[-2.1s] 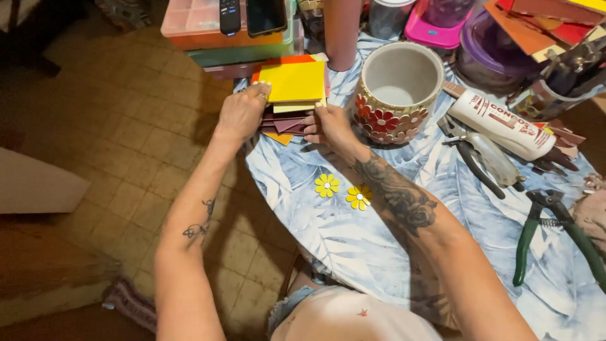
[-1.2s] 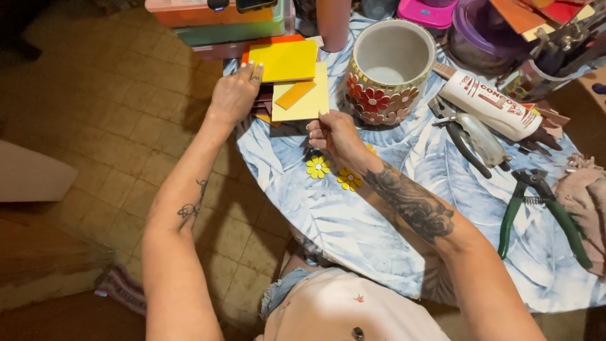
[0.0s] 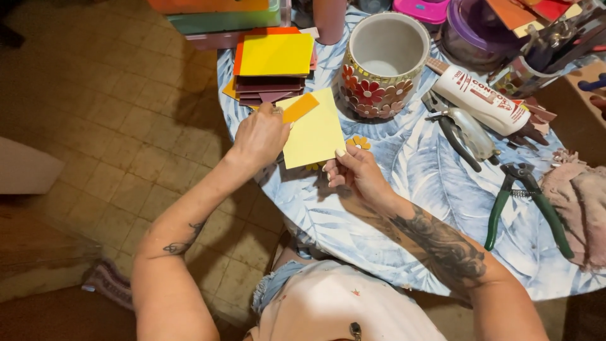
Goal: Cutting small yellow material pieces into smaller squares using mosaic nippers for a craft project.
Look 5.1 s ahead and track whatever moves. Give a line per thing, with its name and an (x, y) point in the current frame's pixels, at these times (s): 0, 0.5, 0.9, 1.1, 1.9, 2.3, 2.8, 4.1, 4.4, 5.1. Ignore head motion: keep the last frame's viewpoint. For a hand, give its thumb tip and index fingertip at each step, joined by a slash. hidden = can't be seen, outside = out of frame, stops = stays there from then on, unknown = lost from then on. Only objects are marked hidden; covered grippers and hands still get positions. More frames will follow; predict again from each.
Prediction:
pale yellow tile: (311, 130) (327, 141) (406, 207) (411, 212) (404, 206) (404, 206) (404, 206) (404, 206) (404, 206) (418, 211)
orange tile strip: (298, 109) (272, 51) (269, 48) (274, 49) (271, 37) (271, 37) (271, 37) (271, 37) hidden hidden
pink tile strip: (310, 33) (310, 33) (310, 33) (310, 33) hidden hidden (317, 27) (272, 39) hidden hidden
left hand: (289, 128)/(276, 118) (265, 65)/(251, 63) (263, 62)/(245, 57) (281, 66)/(255, 58) (300, 78)/(297, 45) (295, 79)/(295, 48) (294, 81)/(293, 49) (285, 119)/(272, 97) (357, 210)/(361, 186) (399, 207)/(403, 182)
right hand: (338, 151)/(329, 155) (358, 168)/(353, 180) (443, 235)/(433, 250) (441, 242)/(436, 270) (322, 41)/(309, 26) (316, 39)/(309, 26) (324, 29)/(344, 28) unknown

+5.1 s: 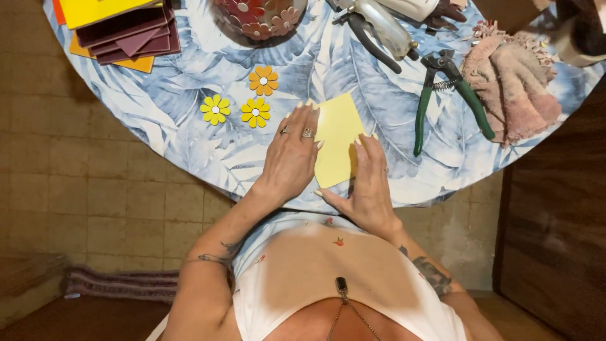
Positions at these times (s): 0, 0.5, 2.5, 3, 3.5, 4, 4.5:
clear-handled glass cutter: (388, 30) (388, 30) (378, 31) (391, 157) (395, 172) stops
left hand: (317, 141)/(315, 110) (339, 166)/(311, 119) (308, 179)/(286, 140) (305, 182)/(283, 138) (300, 198)/(287, 143) (303, 199)/(287, 143) (307, 217)/(286, 144)
right hand: (320, 190)/(353, 142) (390, 162)/(403, 109) (379, 35)/(391, 26) (401, 170)/(397, 142) (394, 179)/(396, 165) (392, 179)/(396, 166) (393, 181)/(399, 172)

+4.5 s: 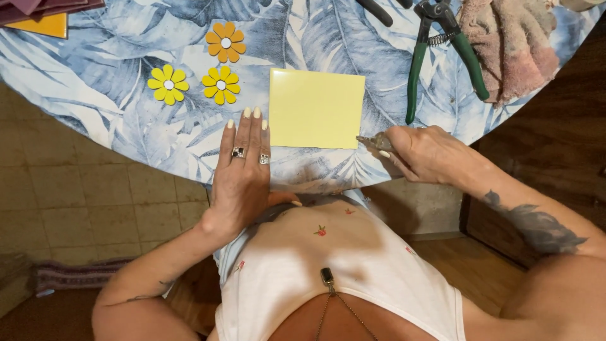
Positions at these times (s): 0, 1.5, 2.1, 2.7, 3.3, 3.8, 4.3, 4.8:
clear-handled glass cutter: (384, 143) (361, 142) (347, 142) (332, 142) (314, 141) (297, 141) (274, 144) (346, 130)
left hand: (298, 203)/(267, 124) (282, 207)/(262, 126) (282, 209)/(261, 127) (282, 202)/(258, 129) (281, 210)/(258, 130) (286, 213)/(259, 130) (287, 208)/(259, 130) (286, 165)/(265, 99)
right hand: (388, 155)/(394, 144) (368, 152)/(378, 147) (355, 151)/(365, 149) (346, 153)/(353, 146) (324, 159)/(338, 144) (311, 151)/(318, 144) (289, 153)/(297, 145) (372, 136)/(374, 118)

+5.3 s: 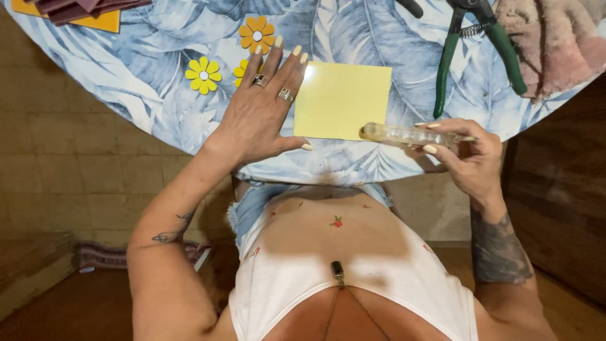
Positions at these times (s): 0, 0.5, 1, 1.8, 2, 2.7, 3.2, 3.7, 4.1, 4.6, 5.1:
pale yellow tile: (343, 101) (344, 104) (364, 105) (329, 34) (315, 1) (311, 8) (325, 15) (329, 17) (330, 18) (336, 21) (369, 26)
clear-handled glass cutter: (413, 135) outside outside stops
black-handled running pliers: (413, 7) (413, 7) outside (472, 14) (452, 75) (418, 81) (404, 88) (401, 89) (401, 88) (404, 95) (419, 102)
left hand: (310, 145)/(307, 62) (319, 143)/(319, 58) (348, 134)/(312, 54) (256, 50)/(293, 10) (219, 18)/outside (225, 23)/outside (242, 32)/outside (247, 38)/outside (245, 39)/outside (255, 30)/(287, 7) outside/(303, 10)
right hand: (424, 146)/(431, 127) (394, 15)/outside (422, 2)/outside (506, 47)/(487, 75) (482, 102)/(479, 113) (453, 100)/(423, 108) (443, 107)/(423, 108) (439, 108)/(419, 108) (436, 107)/(410, 109) (439, 117)/(443, 116) (434, 132)/(453, 130)

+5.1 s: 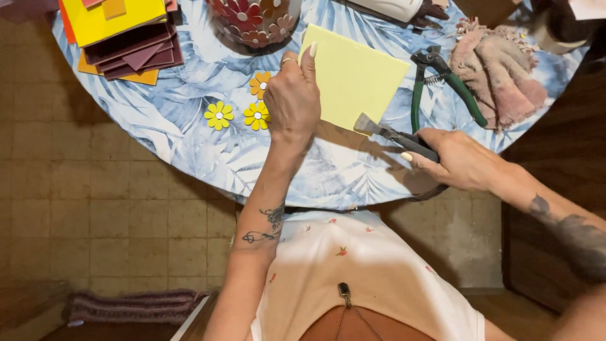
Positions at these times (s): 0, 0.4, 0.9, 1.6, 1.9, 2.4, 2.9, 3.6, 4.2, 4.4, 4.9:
pale yellow tile: (350, 80) (349, 89) (349, 95) (350, 99) (350, 100) (347, 100) (327, 86) (313, 115) (308, 127) (305, 127) (314, 132)
black-handled running pliers: (400, 139) (399, 141) (398, 146) (398, 149) (397, 150) (399, 154) (413, 166) (420, 165) (397, 150) (399, 147) (387, 148)
curved tile shard with pinkish back: hidden hidden hidden hidden (348, 138) (384, 115) stops
left hand: (313, 52)/(299, 68) (315, 62)/(300, 79) (315, 68)/(302, 83) (317, 71)/(304, 84) (316, 73)/(305, 89) (312, 76)/(305, 97) (322, 131)/(311, 96) (327, 154)/(326, 128) (322, 158)/(317, 130) (319, 157)/(315, 130) (329, 166)/(328, 142)
right hand: (410, 157)/(426, 156) (425, 161)/(420, 160) (428, 168)/(418, 166) (429, 170)/(419, 169) (427, 170)/(422, 170) (422, 173)/(400, 145) (433, 180)/(414, 162) (433, 189)/(417, 152) (411, 174)/(395, 132) (412, 172)/(398, 130) (407, 175)/(392, 129)

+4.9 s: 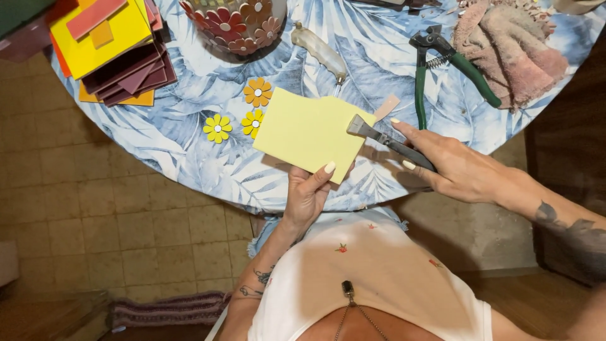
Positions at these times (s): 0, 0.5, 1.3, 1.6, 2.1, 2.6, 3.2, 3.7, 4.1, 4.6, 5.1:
pale yellow tile: (312, 134) (311, 133) (326, 141) (328, 140) (334, 140) (336, 140) (342, 143) (340, 145) (313, 149) (315, 173) (365, 120)
black-handled running pliers: (390, 143) (389, 141) (399, 141) (401, 138) (407, 137) (406, 138) (411, 144) (413, 145) (431, 156) (335, 141) hidden
left hand: (332, 167)/(329, 142) (329, 165)/(328, 141) (315, 163)/(347, 104) (354, 165)/(352, 108) (353, 167)/(345, 126) (351, 165)/(348, 120) (348, 183)/(355, 97) (316, 160)/(327, 113) (288, 169)/(307, 111) (279, 176)/(303, 140) (324, 139)/(331, 55)
right hand: (414, 169)/(394, 122) (409, 164)/(394, 144) (425, 161)/(429, 162) (441, 160)/(434, 160) (436, 157)/(442, 156) (432, 160)/(434, 161) (427, 164)/(427, 164) (433, 170)/(427, 177) (456, 173)/(429, 167) (339, 174)/(343, 136) (391, 147)/(383, 126)

